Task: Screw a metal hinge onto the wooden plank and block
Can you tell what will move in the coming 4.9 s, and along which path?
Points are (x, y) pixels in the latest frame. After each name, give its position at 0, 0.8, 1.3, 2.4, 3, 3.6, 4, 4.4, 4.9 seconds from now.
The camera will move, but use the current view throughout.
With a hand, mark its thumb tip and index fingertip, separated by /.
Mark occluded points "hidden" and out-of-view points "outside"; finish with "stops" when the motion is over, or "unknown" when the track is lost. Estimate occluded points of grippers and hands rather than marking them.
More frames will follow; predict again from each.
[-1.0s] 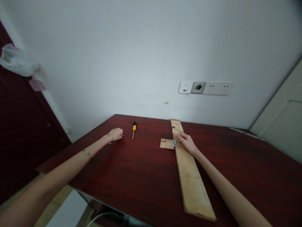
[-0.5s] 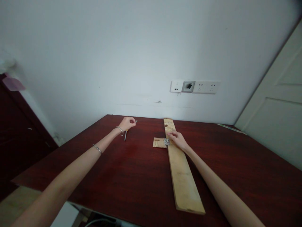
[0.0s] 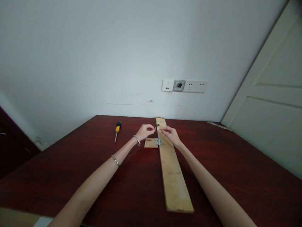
small metal screw: (155, 128) (155, 128) (155, 129) (159, 137) (158, 140) stops
left hand: (155, 131)/(155, 132) (155, 131)/(154, 131) (156, 131)/(155, 131) (154, 150)/(153, 137) stops
right hand: (161, 130)/(160, 131) (157, 129)/(155, 129) (156, 130)/(155, 130) (159, 135)/(160, 136) (159, 139)/(158, 140) (157, 141)/(157, 141) stops

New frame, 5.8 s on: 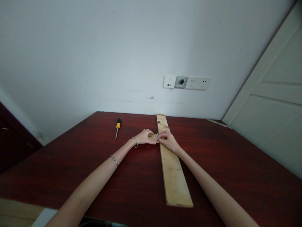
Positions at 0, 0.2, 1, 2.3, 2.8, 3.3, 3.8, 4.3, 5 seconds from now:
left hand: (156, 145)/(154, 135) (156, 145)/(154, 135) (155, 145)/(154, 136) (155, 147)/(155, 137) (154, 130)/(154, 130) (158, 119)/(157, 123) (158, 118)/(160, 122) (158, 119)/(161, 121) (155, 117)/(158, 120)
right hand: (158, 139)/(158, 139) (158, 139)/(158, 139) (158, 139)/(158, 140) (164, 135)/(161, 134) (172, 127)/(169, 125) (171, 124)/(169, 122) (170, 124)/(167, 123) unknown

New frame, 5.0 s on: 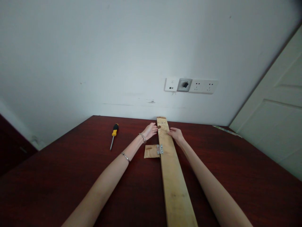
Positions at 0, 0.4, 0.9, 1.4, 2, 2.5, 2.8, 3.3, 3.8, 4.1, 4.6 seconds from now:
yellow and black screwdriver: (114, 134) (114, 134) (114, 134) (114, 134) (114, 133) (120, 128) (137, 122) (149, 121) (152, 124) stops
left hand: (155, 124)/(159, 127) (155, 124)/(158, 127) (155, 124)/(158, 127) (127, 120)/(128, 120) (120, 131)/(116, 130) (125, 123)/(122, 124) (137, 115)/(137, 115) (150, 115)/(148, 111) (153, 119)/(150, 114) stops

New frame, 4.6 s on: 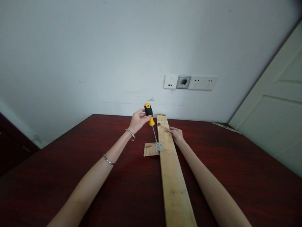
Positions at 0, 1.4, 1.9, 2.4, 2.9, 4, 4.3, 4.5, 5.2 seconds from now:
left hand: (152, 117)/(150, 112) (152, 120)/(150, 113) (152, 121)/(150, 114) (151, 126)/(153, 107) (152, 124)/(151, 109) (154, 118)/(153, 104) (150, 118)/(155, 104) (150, 118)/(154, 106) (151, 117)/(154, 104)

